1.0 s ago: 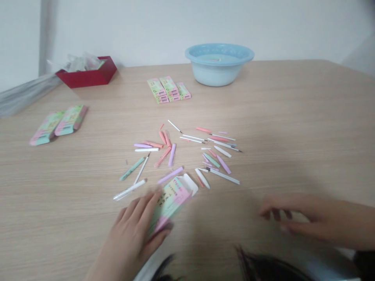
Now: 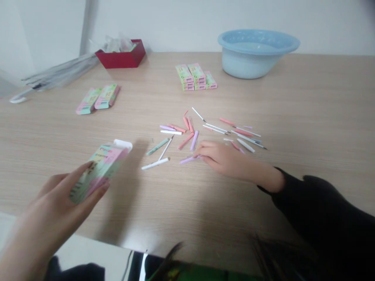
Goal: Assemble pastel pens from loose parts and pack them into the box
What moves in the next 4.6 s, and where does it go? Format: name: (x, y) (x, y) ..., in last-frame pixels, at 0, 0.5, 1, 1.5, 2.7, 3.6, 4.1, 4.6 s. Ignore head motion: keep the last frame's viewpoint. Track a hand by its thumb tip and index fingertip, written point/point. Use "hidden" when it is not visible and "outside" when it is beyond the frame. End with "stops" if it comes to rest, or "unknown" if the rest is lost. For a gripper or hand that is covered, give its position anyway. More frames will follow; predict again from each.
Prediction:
pastel pen box: (144, 166) (126, 158) (122, 161) stops
short white plastic rod: hidden hidden hidden hidden (240, 135) (225, 162) (212, 171) (212, 173)
right hand: (205, 157)/(194, 162) (192, 152)/(191, 156) (206, 212)/(205, 221) (245, 150)/(238, 151) (235, 138)/(230, 138) (221, 164)/(220, 160) (211, 172)/(212, 172) (213, 173)/(209, 173)

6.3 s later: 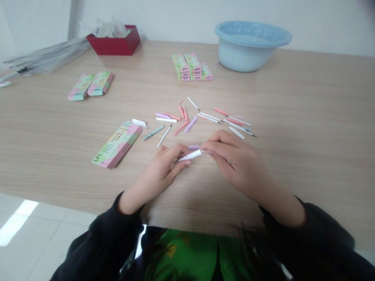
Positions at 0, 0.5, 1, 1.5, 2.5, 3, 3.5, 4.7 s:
white pen barrel: (190, 156) (197, 155) (183, 141) (185, 141) (179, 157) (187, 160) (204, 169) (195, 163)
white pen refill: (233, 152) (233, 152) (233, 152) (233, 152) (233, 152) (233, 152) (231, 149) (202, 151)
short white plastic rod: (204, 151) (211, 147) (217, 144) (214, 144) (229, 143) hidden hidden hidden
left hand: (189, 161)/(191, 158) (199, 161)/(202, 162) (186, 137)/(198, 144) (186, 141)/(198, 147) (182, 163)/(184, 168) (188, 167)/(192, 175) (205, 174)/(211, 173) (195, 167)/(200, 177)
right hand: (212, 151)/(199, 154) (211, 153)/(197, 153) (223, 145)/(212, 144) (216, 147)/(209, 139) (225, 143)/(225, 144) (237, 146)/(235, 147) (234, 150)/(234, 153) (220, 160)/(213, 147)

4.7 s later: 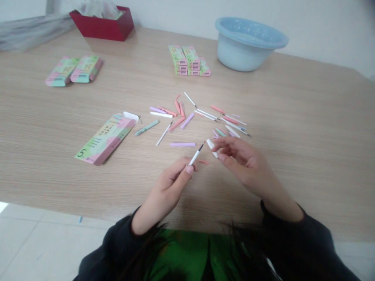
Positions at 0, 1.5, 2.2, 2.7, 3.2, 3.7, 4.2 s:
white pen barrel: (192, 162) hidden hidden (106, 153) (105, 154) (128, 152) (169, 161)
white pen refill: (200, 149) hidden hidden (105, 141) (107, 145) (131, 142) (175, 151)
small metal spring: (141, 120) (141, 120) (141, 120) (141, 120) (140, 123) (130, 114) (173, 138)
right hand: (218, 158)/(211, 145) (254, 128)/(245, 132) unknown

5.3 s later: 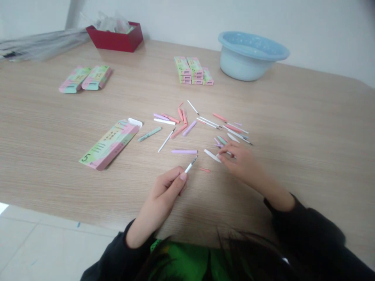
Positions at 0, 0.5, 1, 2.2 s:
white pen barrel: (187, 170) (191, 171) (196, 176) (195, 189)
white tapered pen section: (213, 156) (224, 151) (225, 158) (216, 176)
white pen refill: (193, 162) (198, 163) (205, 168) (201, 185)
small metal spring: (196, 158) (201, 160) (208, 166) hidden
left hand: (186, 172)/(179, 194) (191, 173)/(183, 192) (196, 177)/(189, 195) (202, 194)/(202, 208)
right hand: (221, 155)/(219, 156) (226, 157)/(225, 151) (228, 157)/(224, 158) (214, 176)/(215, 175)

